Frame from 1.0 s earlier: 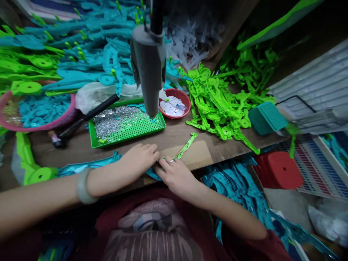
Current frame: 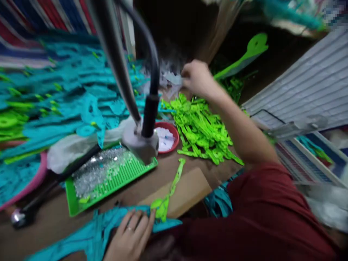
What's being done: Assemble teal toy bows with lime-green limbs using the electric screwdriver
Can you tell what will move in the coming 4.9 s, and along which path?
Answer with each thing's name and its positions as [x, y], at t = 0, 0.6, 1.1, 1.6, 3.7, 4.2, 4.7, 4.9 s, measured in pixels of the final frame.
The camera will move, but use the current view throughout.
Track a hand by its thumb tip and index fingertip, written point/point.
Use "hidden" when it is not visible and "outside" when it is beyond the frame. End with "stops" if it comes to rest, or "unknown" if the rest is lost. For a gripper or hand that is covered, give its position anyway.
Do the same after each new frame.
teal toy bow body: [98, 232] [92, 252] [92, 247] [91, 245] hidden hidden [91, 246] outside
lime-green ribbed limb half: [171, 188] [171, 194] [172, 193] [172, 194] hidden hidden [168, 195] [164, 201]
clear plastic limb insert: [175, 78] [183, 178] [179, 201] [176, 199] [173, 194] stops
lime-green limb cover with disc: hidden hidden hidden hidden hidden hidden [220, 136] [198, 177]
left hand: [146, 232]/[156, 217] [150, 233]/[155, 217] [159, 237]/[156, 216] [158, 237]/[156, 215] unknown
right hand: [187, 84]/[186, 83] [186, 185]/[187, 186] [179, 200]/[182, 197] [173, 195]/[177, 193] [213, 108]/[213, 109] [202, 106]/[202, 101] [209, 142]/[208, 143] [190, 175]/[190, 176]

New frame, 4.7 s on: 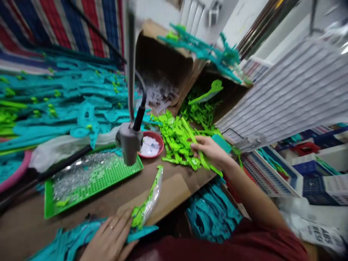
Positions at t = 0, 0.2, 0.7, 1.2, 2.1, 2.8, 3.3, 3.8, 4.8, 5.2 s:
teal toy bow body: [70, 241] outside outside outside [62, 259] outside [60, 257] [61, 248] stops
lime-green ribbed limb half: [150, 197] [146, 204] [150, 197] [150, 197] [153, 189] hidden hidden hidden hidden hidden
clear plastic limb insert: [154, 198] [154, 198] [154, 198] [154, 198] [157, 185] [157, 188] [160, 194] [159, 202] stops
lime-green limb cover with disc: [195, 144] [177, 179] [170, 180] [169, 187] [150, 195] [151, 195] [160, 184] [155, 201] [155, 194] [154, 197]
left hand: [135, 247]/[135, 227] [132, 248]/[132, 226] [140, 239]/[138, 219] [138, 240]/[138, 216] [136, 238]/[136, 215] [136, 237]/[139, 220] unknown
right hand: [187, 148]/[187, 149] [171, 176]/[171, 178] [172, 176]/[171, 170] [173, 216]/[161, 197] [146, 232]/[141, 214] [144, 233]/[139, 213] [157, 168]/[162, 174] [162, 172]/[163, 177] [161, 169]/[160, 175] [160, 177]/[161, 181]

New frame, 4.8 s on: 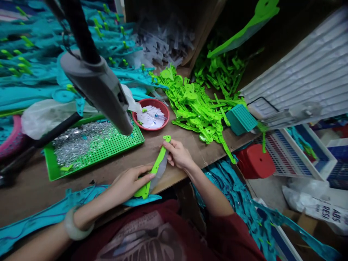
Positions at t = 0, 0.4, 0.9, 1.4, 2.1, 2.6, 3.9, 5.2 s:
clear plastic limb insert: [160, 170] [160, 173] [161, 172] [160, 175] [155, 176] [154, 174] [152, 174] [145, 167]
lime-green limb cover with disc: [156, 166] [155, 169] [157, 168] [155, 172] [151, 173] [150, 170] [146, 174] [148, 165]
grey electric screwdriver: [101, 88] [101, 88] [101, 88] [101, 88] [101, 88] [101, 88] [119, 82] [132, 101]
left hand: [155, 174]/[159, 167] [155, 179]/[158, 170] [154, 181]/[159, 172] [146, 192]/[147, 181] [136, 203]/[144, 188] [129, 201]/[137, 192] [125, 156]/[131, 139] [129, 192]/[141, 177]
right hand: [162, 142]/[162, 148] [162, 151]/[164, 154] [169, 144]/[166, 148] [169, 144]/[168, 147] [164, 145]/[169, 149] [167, 143]/[168, 147] [108, 109]/[112, 94] [113, 106]/[123, 103]

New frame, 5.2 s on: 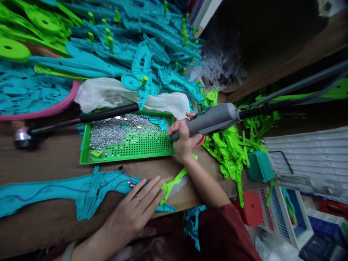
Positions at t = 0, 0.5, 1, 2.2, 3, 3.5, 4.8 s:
clear plastic limb insert: [178, 186] [178, 183] [175, 182] [172, 216] [174, 190] [181, 184] [180, 186]
lime-green limb cover with disc: [175, 181] [175, 178] [172, 180] [168, 194] [175, 181] stops
grey electric screwdriver: [208, 121] [218, 137] [238, 170] hidden [193, 118] [239, 196] [208, 134]
left hand: [151, 204]/[165, 192] [151, 202]/[162, 192] [151, 203]/[163, 191] [154, 173]/[159, 169] [156, 210]/[169, 195] [153, 212]/[167, 197] [156, 212]/[169, 196]

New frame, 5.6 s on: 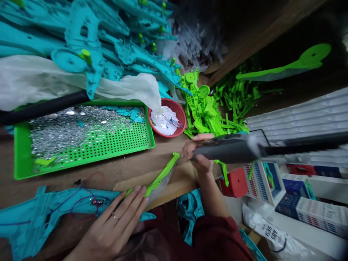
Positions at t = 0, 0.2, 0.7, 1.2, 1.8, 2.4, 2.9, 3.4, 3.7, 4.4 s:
teal toy bow body: [38, 216] [38, 216] [61, 211] [71, 202] [62, 202] [69, 199] [65, 202] [55, 204] [50, 204] [50, 203]
clear plastic limb insert: [162, 186] [168, 181] [170, 179] stops
lime-green limb cover with disc: [159, 179] [164, 175] [167, 175] stops
small wired light module: [97, 202] [97, 202] hidden hidden hidden hidden hidden hidden [116, 201] [106, 202]
left hand: [131, 221]/[147, 199] [148, 213]/[157, 195] [38, 252]/[44, 235] [55, 238]/[68, 219] [43, 251]/[77, 222] [49, 247]/[84, 214] [69, 227]/[84, 209] [68, 220]/[91, 199] [81, 203]/[96, 188] [83, 205]/[95, 193]
right hand: [202, 156]/[203, 141] [202, 138]/[202, 122] [97, 193]/[98, 190] [84, 194]/[89, 194] [85, 195]/[88, 196] [90, 193]/[93, 195] [104, 186]/[103, 187] [102, 217]/[92, 212] [122, 223]/[128, 212] [107, 209]/[101, 210]

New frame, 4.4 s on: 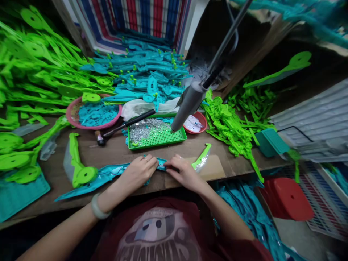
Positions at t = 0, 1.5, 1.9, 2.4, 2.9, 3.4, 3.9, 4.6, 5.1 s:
left hand: [153, 167]/[157, 163] [160, 172]/[162, 169] [160, 172]/[161, 169] [158, 172]/[162, 165] [162, 172]/[164, 166] stops
right hand: [166, 169]/[163, 168] [167, 161]/[168, 164] [172, 165]/[172, 168] [170, 164]/[169, 166] [175, 167]/[174, 168] [175, 174]/[174, 173] [179, 174]/[175, 173] [180, 174]/[174, 170] [179, 175]/[174, 169]

